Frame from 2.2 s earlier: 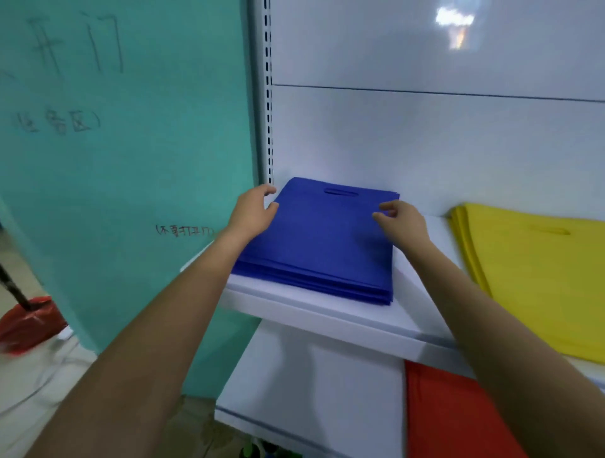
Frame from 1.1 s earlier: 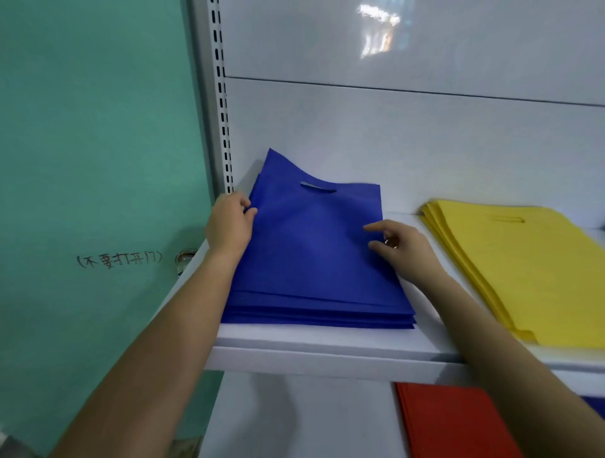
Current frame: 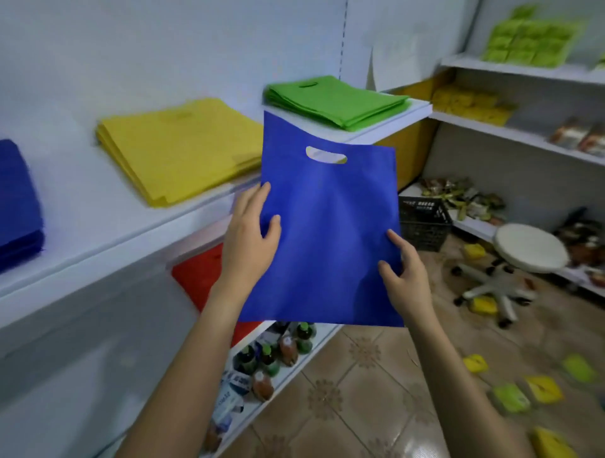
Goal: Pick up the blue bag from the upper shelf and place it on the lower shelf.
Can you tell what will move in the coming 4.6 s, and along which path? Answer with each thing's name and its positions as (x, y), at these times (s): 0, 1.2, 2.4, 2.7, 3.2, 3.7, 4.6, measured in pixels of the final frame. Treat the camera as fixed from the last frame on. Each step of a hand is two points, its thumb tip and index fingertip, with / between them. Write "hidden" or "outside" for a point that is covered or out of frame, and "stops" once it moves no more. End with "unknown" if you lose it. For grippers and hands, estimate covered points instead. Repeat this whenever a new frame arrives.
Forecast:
blue non-woven bag: (326, 231) (349, 246) (316, 225) stops
blue non-woven bag: (16, 194) (16, 194) (16, 194) (16, 194) (16, 194) (16, 194) outside
left hand: (273, 211)/(264, 178) (323, 245)/(316, 235) (318, 241)/(304, 243) (298, 326)/(279, 332) outside outside outside
right hand: (382, 256)/(388, 226) (401, 224)/(391, 221) (349, 231)/(337, 228) (329, 292)/(312, 290) (208, 419)/(164, 421) outside outside/(4, 171)

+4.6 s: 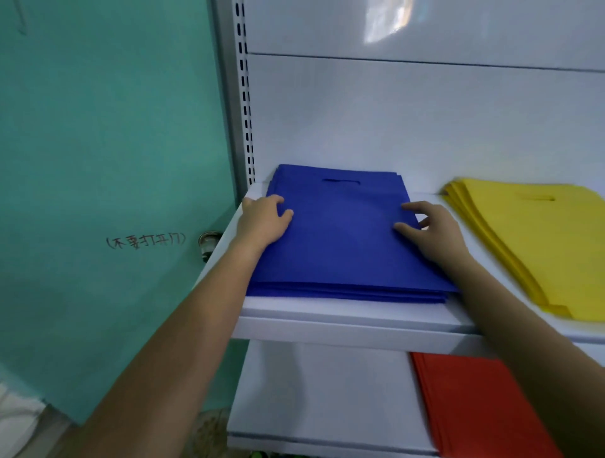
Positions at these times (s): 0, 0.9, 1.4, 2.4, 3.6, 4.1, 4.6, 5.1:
blue non-woven bag: (342, 227) (364, 230) outside outside outside stops
left hand: (289, 206)/(280, 193) (288, 188)/(301, 164) (533, 287)/(562, 250) outside outside/(588, 365) outside outside (256, 318)/(226, 285)
right hand: (395, 221)/(402, 204) (444, 233)/(438, 207) outside outside outside outside outside (390, 293)/(361, 250)

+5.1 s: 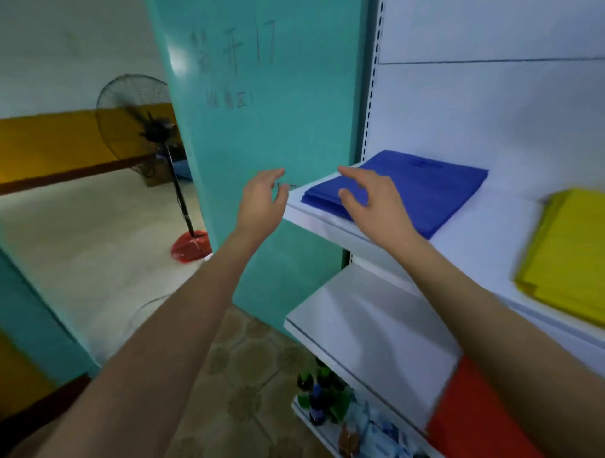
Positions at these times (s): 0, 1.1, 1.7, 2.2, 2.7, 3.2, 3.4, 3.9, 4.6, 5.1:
blue non-woven bag: (406, 187) (402, 196) (402, 197) (410, 199) (414, 215) (418, 236) (464, 312) outside outside outside
left hand: (282, 183)/(279, 169) (370, 173)/(370, 165) (370, 172)/(374, 168) (377, 184)/(388, 162) (376, 195)/(394, 178) (392, 195)/(417, 156) (435, 252)/(472, 210) outside outside outside
right hand: (342, 191)/(340, 168) (435, 198)/(448, 194) (430, 197)/(452, 200) (438, 204)/(462, 195) (439, 221)/(461, 209) (449, 268)/(488, 252) (502, 384)/(565, 379) outside unknown

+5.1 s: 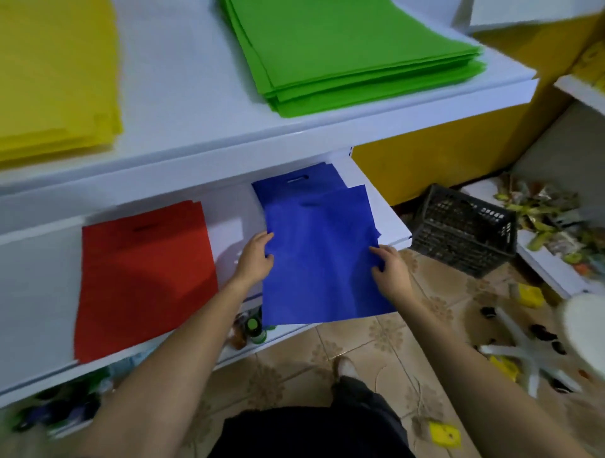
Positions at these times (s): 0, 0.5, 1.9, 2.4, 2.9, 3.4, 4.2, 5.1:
blue non-woven bag: (321, 257) (319, 213) (253, 235) stops
left hand: (267, 255)/(269, 233) (273, 223)/(268, 207) unknown
right hand: (376, 264)/(370, 247) (365, 208)/(354, 197) outside unknown

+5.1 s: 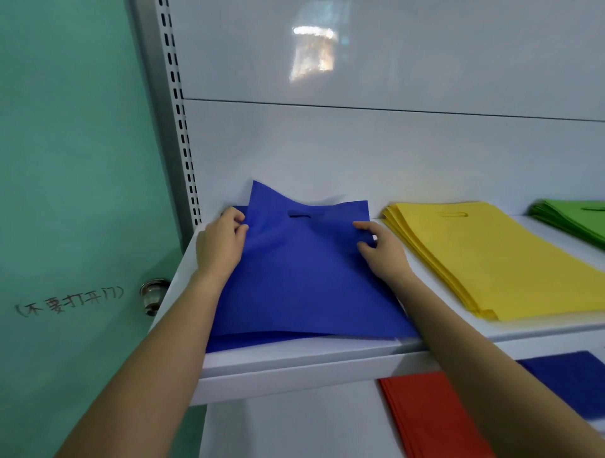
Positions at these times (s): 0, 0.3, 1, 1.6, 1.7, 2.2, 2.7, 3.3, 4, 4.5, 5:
blue non-woven bag: (307, 264) (347, 289) outside outside outside (603, 425) (538, 368) (522, 360) stops
left hand: (243, 222)/(241, 216) (290, 216)/(296, 203) outside outside outside (581, 396)/(570, 379) (547, 366)/(541, 355) (591, 420)/(562, 408) outside outside outside
right hand: (362, 241)/(355, 221) (424, 258)/(421, 225) outside outside outside outside outside outside outside outside outside

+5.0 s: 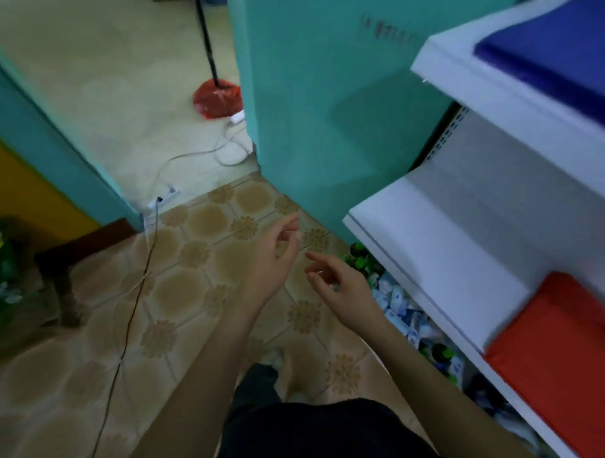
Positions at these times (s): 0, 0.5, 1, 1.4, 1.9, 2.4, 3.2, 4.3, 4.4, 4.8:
blue non-woven bag: (558, 52) (558, 52) outside outside outside outside outside outside outside outside
left hand: (301, 231)/(301, 213) outside outside/(603, 7) outside/(603, 3) outside outside outside outside outside outside
right hand: (308, 273)/(303, 252) outside outside outside outside outside outside outside outside outside

